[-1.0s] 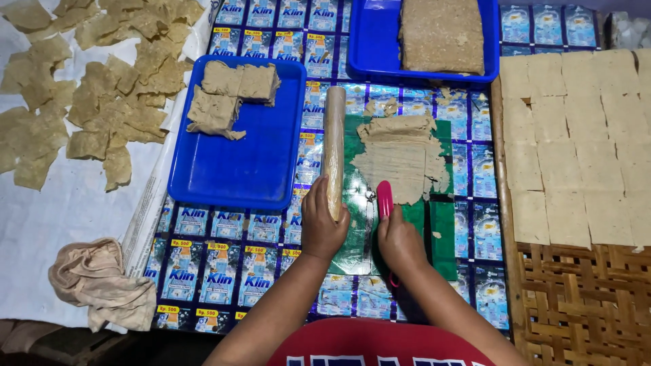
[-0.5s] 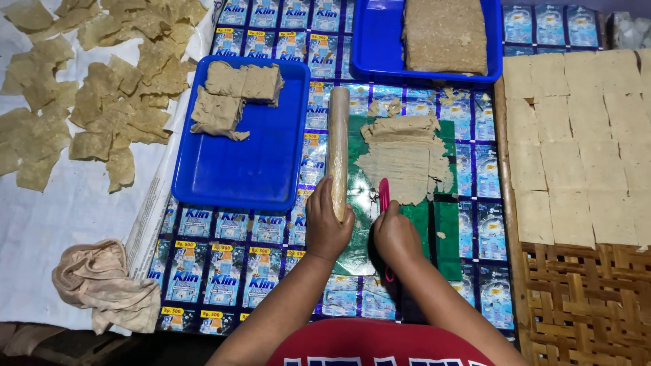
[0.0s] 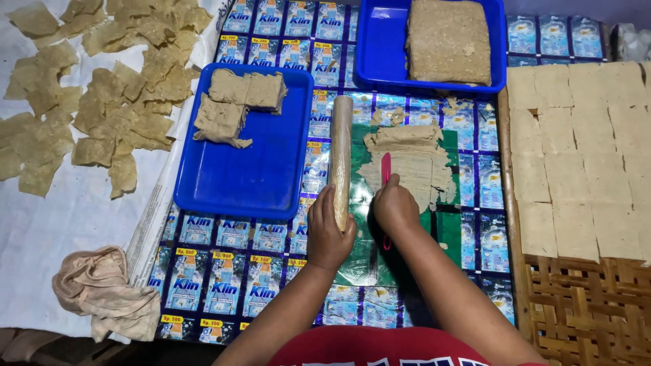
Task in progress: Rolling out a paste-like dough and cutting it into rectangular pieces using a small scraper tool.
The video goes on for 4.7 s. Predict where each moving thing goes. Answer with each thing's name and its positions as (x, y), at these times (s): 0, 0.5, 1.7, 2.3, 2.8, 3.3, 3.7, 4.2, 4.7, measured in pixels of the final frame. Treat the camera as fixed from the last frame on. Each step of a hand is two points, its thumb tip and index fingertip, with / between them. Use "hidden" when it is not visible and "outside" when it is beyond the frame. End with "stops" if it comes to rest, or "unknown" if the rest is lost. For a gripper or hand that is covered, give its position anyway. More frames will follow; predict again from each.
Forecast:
pink plastic scraper: (387, 195) (507, 172) (444, 164) (454, 172) (477, 202) (437, 200) (437, 204) (427, 234) (437, 218)
right hand: (384, 188)/(391, 187) (497, 173)/(496, 172) (432, 169)/(437, 170) (445, 177)/(445, 176) (471, 206)/(467, 205) (429, 203)/(427, 202) (426, 203)/(432, 206) (421, 232)/(426, 239) (434, 219)/(440, 225)

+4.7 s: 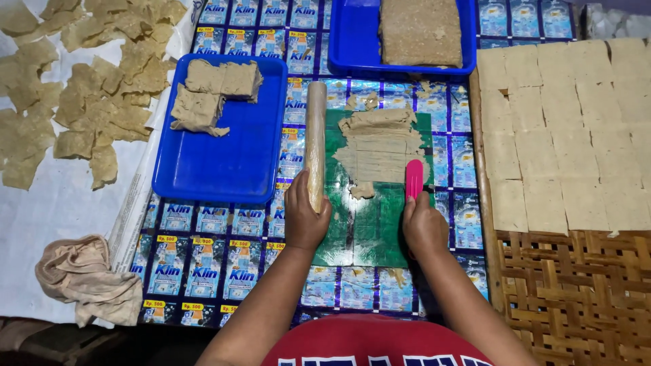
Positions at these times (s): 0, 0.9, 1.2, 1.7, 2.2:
pink plastic scraper: (414, 201) (436, 200) (437, 211) (442, 185) (441, 187)
thin rectangular cut dough piece: (380, 167) (380, 167) (380, 167) (382, 159) (358, 148)
left hand: (324, 198)/(308, 171) (333, 196)/(316, 173) (395, 214)/(379, 173) (380, 164)/(383, 156) (361, 141)/(355, 137)
right hand: (410, 201)/(418, 207) (436, 202)/(437, 184) (438, 216)/(422, 199) (445, 191)/(444, 193) (423, 186)/(416, 176)

